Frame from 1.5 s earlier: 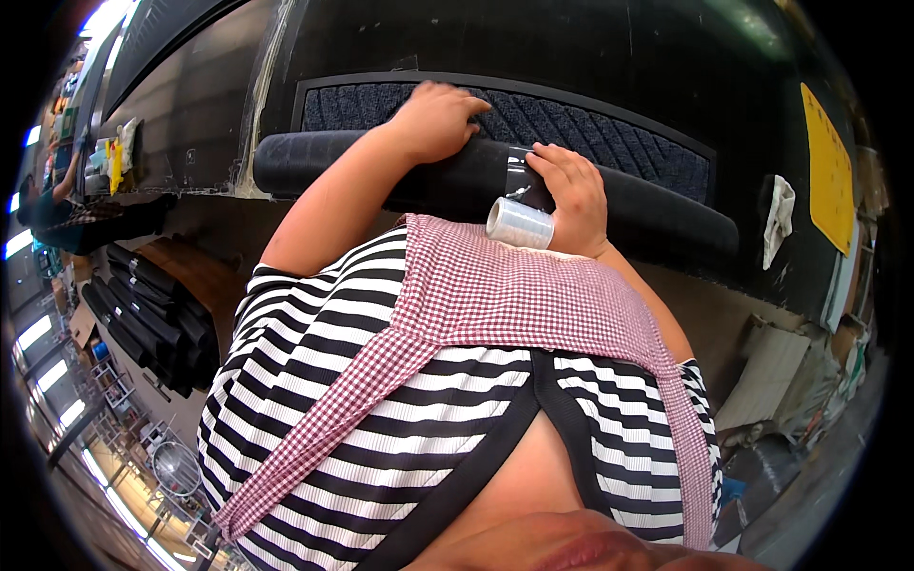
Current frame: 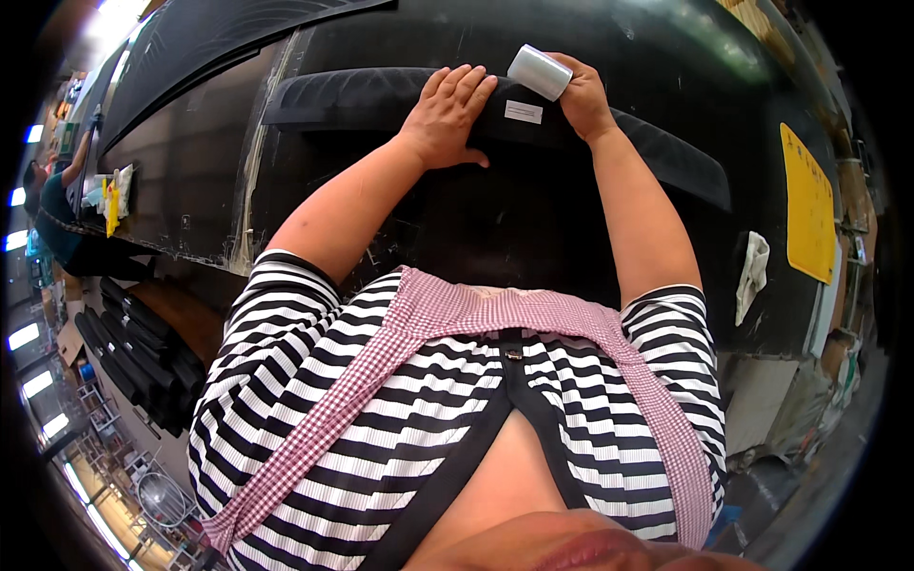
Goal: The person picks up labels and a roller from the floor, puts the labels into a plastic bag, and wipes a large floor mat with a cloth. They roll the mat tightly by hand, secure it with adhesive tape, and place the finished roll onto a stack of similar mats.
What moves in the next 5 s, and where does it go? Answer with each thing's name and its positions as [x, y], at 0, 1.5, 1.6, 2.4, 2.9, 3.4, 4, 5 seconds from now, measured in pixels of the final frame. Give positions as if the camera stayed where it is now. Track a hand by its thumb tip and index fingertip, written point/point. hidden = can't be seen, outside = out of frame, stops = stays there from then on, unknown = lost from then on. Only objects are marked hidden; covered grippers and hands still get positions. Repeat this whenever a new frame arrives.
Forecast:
black rolled floor mat: [503, 111] [508, 86] [496, 142] [491, 26] [494, 13] [499, 33] [388, 311] [196, 404]
roll of clear tape: [540, 71] [520, 162] [509, 226] [500, 82] [492, 111] [713, 266] hidden hidden
left hand: [485, 146]/[495, 78] [469, 118]/[487, 66] [456, 177]/[473, 116] [475, 78]/[487, 28] [473, 33]/outside [478, 66]/[477, 19] [391, 360]/[366, 303] [235, 445]/[207, 428]
right hand: [540, 71]/[528, 63] [519, 148]/[509, 126] [509, 209]/[498, 186] [501, 76]/[497, 58] [503, 108]/[488, 93] [726, 260]/[725, 268] [430, 257]/[394, 272] [180, 374]/[189, 377]

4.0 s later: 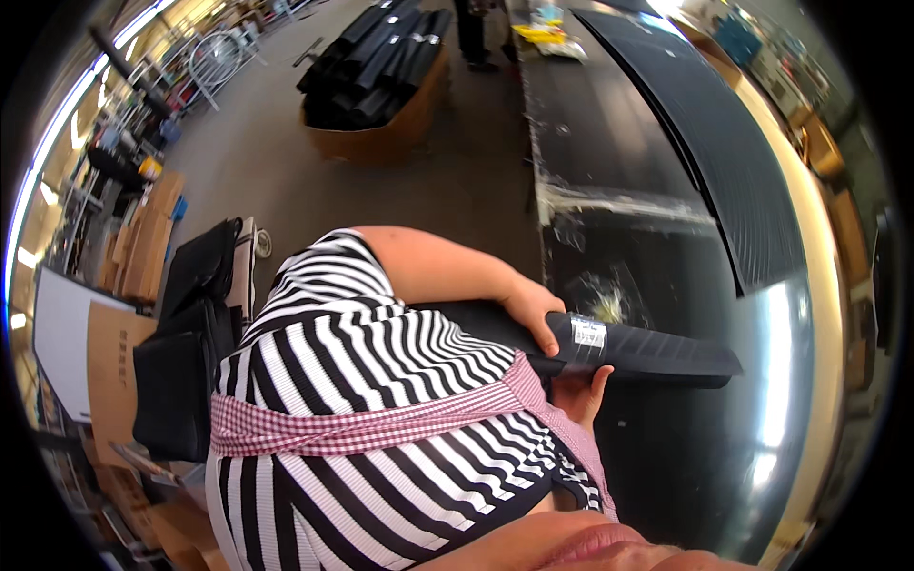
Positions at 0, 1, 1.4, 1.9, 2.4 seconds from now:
black rolled floor mat: [564, 343] [398, 130] [377, 89] [335, 52] [324, 38]
left hand: [548, 356]/[561, 323] [360, 171]/[368, 137] [379, 115]/[356, 86] [342, 69]/[323, 54] [325, 54]/[311, 40]
right hand: [613, 368]/[583, 340] [433, 117]/[421, 124] [390, 79]/[386, 86] [347, 38]/[348, 42] [333, 29]/[342, 27]

